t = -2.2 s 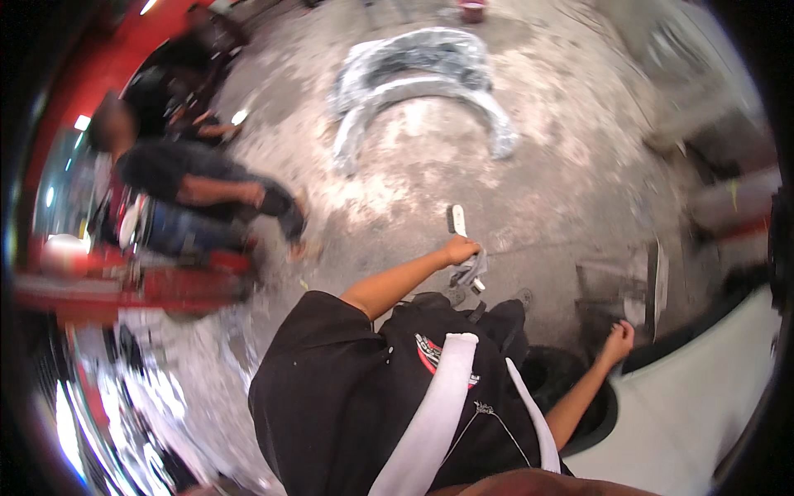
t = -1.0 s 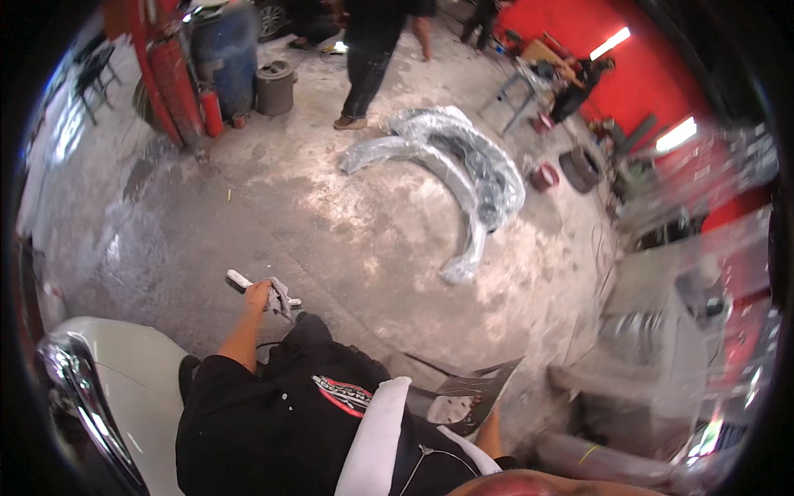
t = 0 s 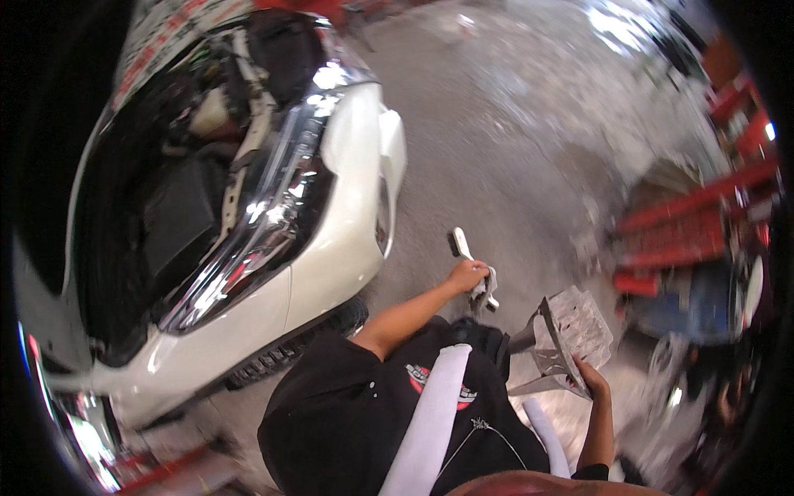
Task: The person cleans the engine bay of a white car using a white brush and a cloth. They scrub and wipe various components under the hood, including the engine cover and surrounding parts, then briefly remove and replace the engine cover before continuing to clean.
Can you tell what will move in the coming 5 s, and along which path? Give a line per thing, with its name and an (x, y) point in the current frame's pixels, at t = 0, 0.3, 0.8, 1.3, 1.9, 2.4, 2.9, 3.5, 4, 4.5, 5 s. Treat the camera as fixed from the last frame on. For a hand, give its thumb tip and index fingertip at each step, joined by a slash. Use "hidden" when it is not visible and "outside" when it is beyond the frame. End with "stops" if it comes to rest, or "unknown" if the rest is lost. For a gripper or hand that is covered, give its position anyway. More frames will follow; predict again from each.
white long-handled brush: (469, 262) (452, 186) (455, 98) (460, 47) (423, 34) (404, 23) outside outside outside outside outside
light grey cloth: (484, 288) (480, 232) (488, 148) (486, 91) (460, 73) (444, 59) (417, 16) (401, 0) outside outside outside
grey plastic chair: (564, 340) (559, 191) (478, 44) (444, 23) (406, 24) (396, 19) (395, 2) outside hidden hidden hidden
left hand: (488, 272)/(485, 268) (477, 213)/(476, 209) (479, 131)/(483, 142) (475, 86)/(480, 89) (451, 67)/(453, 73) (435, 55)/(436, 59) (411, 19)/(406, 14) (395, 4)/outside outside outside outside
right hand: (576, 353)/(566, 371) (588, 218)/(593, 236) (523, 83)/(526, 81) (467, 42)/(456, 39) (437, 15)/(444, 20) (450, 37)/(458, 44) (451, 48)/(454, 47) (456, 60)/(463, 56) outside/(348, 0) outside/(312, 0) outside

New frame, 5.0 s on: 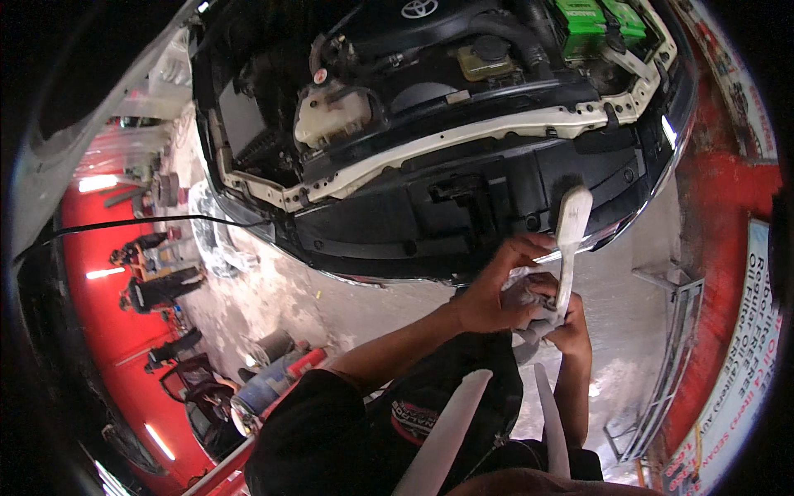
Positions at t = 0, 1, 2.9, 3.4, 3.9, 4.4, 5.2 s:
white long-handled brush: (568, 254) (420, 137) (385, 116) stops
light grey cloth: (531, 316) (495, 267) outside outside outside outside outside
left hand: (532, 312)/(543, 247) (426, 169)/(416, 163) (344, 78)/(323, 83) (345, 78)/(322, 82) (342, 78)/(321, 79) stops
right hand: (535, 332)/(530, 286) (519, 259)/(495, 247) outside outside outside outside outside

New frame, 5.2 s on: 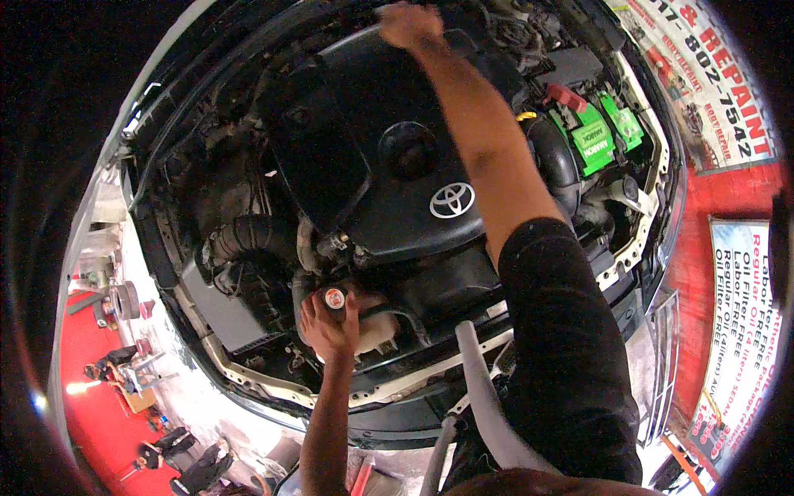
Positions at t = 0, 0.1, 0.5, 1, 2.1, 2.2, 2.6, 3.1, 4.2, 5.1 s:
light grey cloth: (386, 16) (404, 7) (412, 6) hidden (427, 88) (421, 77) (416, 65) (439, 29) (421, 27) (435, 78)
right hand: (379, 27)/(379, 21) (406, 15)/(408, 9) (403, 15)/(407, 7) (424, 3)/outside (431, 119)/(414, 100) (426, 108)/(410, 90) (418, 104)/(407, 80) (445, 49)/(438, 33) (426, 46)/(421, 30) (437, 123)/(420, 97)

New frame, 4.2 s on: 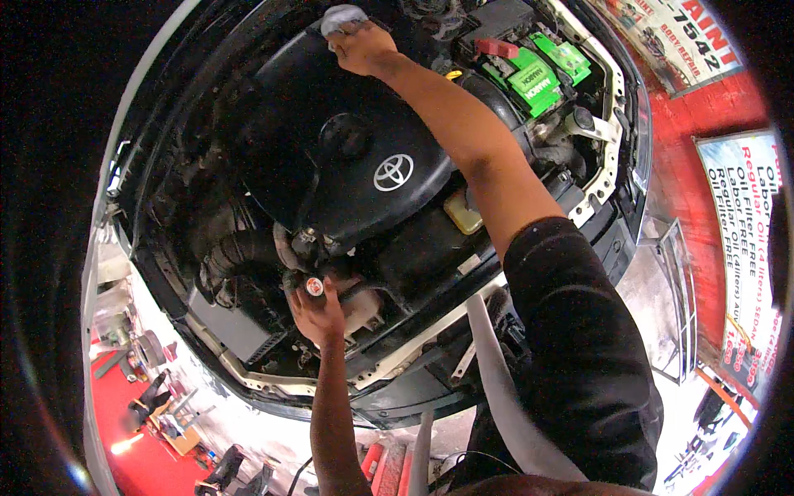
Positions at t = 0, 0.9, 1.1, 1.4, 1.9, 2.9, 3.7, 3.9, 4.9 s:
white long-handled brush: (470, 353) (470, 353) (470, 353) (470, 353) (482, 334) (466, 63) (420, 25) (430, 14) (363, 34)
light grey cloth: (342, 21) (362, 65) (358, 75) hidden hidden (362, 95) stops
right hand: (351, 38)/(344, 24) (374, 104)/(354, 85) (364, 111)/(342, 89) (481, 204)/(476, 192) (466, 365)/(477, 378) (491, 97)/(487, 78) (422, 42)/(427, 36) (430, 31)/(437, 28) (396, 27)/(404, 24)

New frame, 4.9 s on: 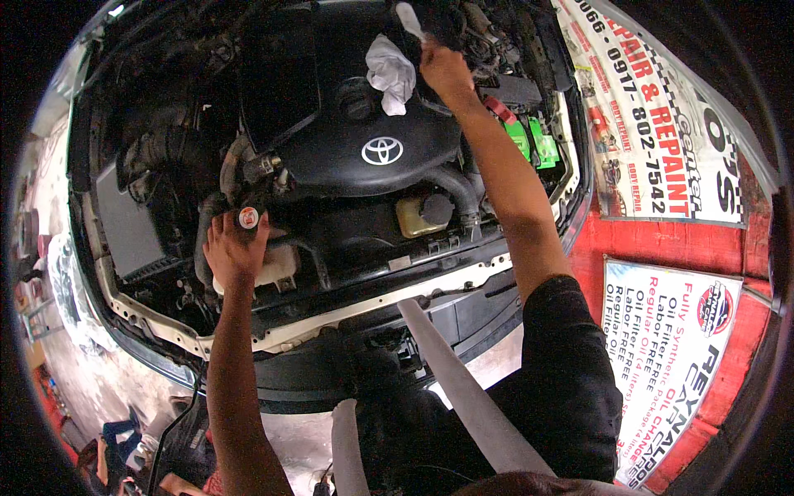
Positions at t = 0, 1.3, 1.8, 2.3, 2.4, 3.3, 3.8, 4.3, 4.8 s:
white long-handled brush: (421, 35) (457, 60) (464, 80) (498, 91) (490, 90) (452, 213) (444, 140) (367, 165) (445, 134)
right hand: (450, 47)/(453, 49) (464, 76)/(468, 74) (475, 87)/(474, 84) (499, 106)/(497, 101) (485, 107)/(484, 104) (454, 238)/(461, 214) (440, 171)/(442, 150) (392, 192)/(393, 168) (426, 179)/(428, 157)

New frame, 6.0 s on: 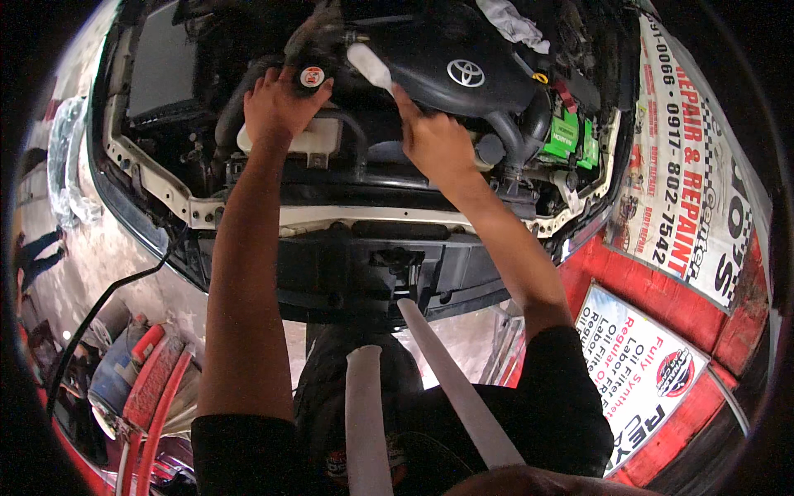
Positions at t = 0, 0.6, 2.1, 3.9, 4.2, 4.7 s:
white long-handled brush: (387, 84) (392, 59) (539, 113) (537, 88) (518, 64) (526, 80)
left hand: (331, 86)/(287, 66) (331, 87)/(290, 69) (311, 79)/(282, 68) (317, 88)/(283, 76) stops
right hand: (409, 108)/(402, 74) (418, 103)/(401, 67) (519, 134)/(536, 116) (536, 112)/(540, 91) (520, 91)/(523, 69) (530, 104)/(533, 82)

